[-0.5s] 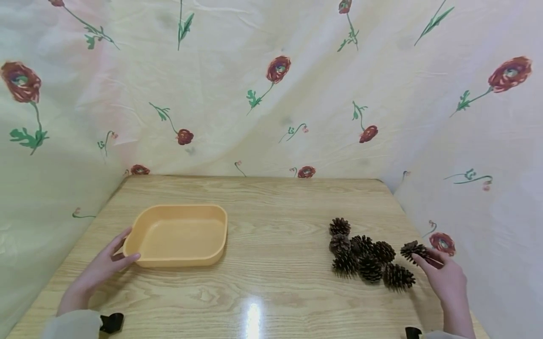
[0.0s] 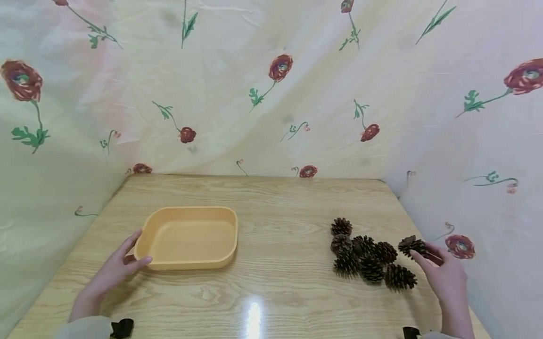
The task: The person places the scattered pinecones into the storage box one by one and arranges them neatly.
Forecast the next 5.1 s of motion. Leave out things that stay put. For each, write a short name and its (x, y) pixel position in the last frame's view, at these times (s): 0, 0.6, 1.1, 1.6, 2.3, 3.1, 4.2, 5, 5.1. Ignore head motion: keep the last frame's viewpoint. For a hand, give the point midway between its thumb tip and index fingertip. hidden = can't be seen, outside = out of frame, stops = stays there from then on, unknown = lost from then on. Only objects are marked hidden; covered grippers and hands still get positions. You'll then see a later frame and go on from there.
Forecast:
orange plastic storage box: (187, 238) (211, 243) (224, 244) (234, 248) (250, 249) (255, 254) (260, 255) (266, 255) (266, 255)
dark brown pinecone: (412, 247) (407, 247) (393, 247) (368, 243) (346, 239) (327, 239) (300, 240) (266, 238) (263, 239)
left hand: (155, 244) (180, 247) (194, 249) (204, 251) (220, 254) (225, 257) (226, 249) (232, 249) (232, 249)
right hand: (429, 245) (423, 244) (407, 244) (381, 240) (357, 236) (339, 238) (311, 238) (276, 237) (271, 238)

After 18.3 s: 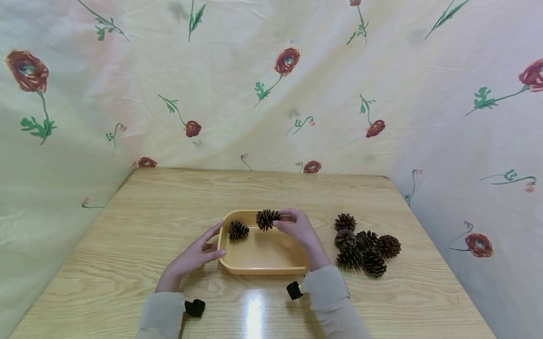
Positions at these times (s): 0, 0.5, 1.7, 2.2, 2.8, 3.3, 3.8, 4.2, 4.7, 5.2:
dark brown pinecone: (268, 219) (263, 224) (259, 228) stops
right hand: (285, 217) (279, 224) (274, 230) (276, 228) (291, 224) (305, 222) (319, 224) (338, 222) (364, 226) (383, 230)

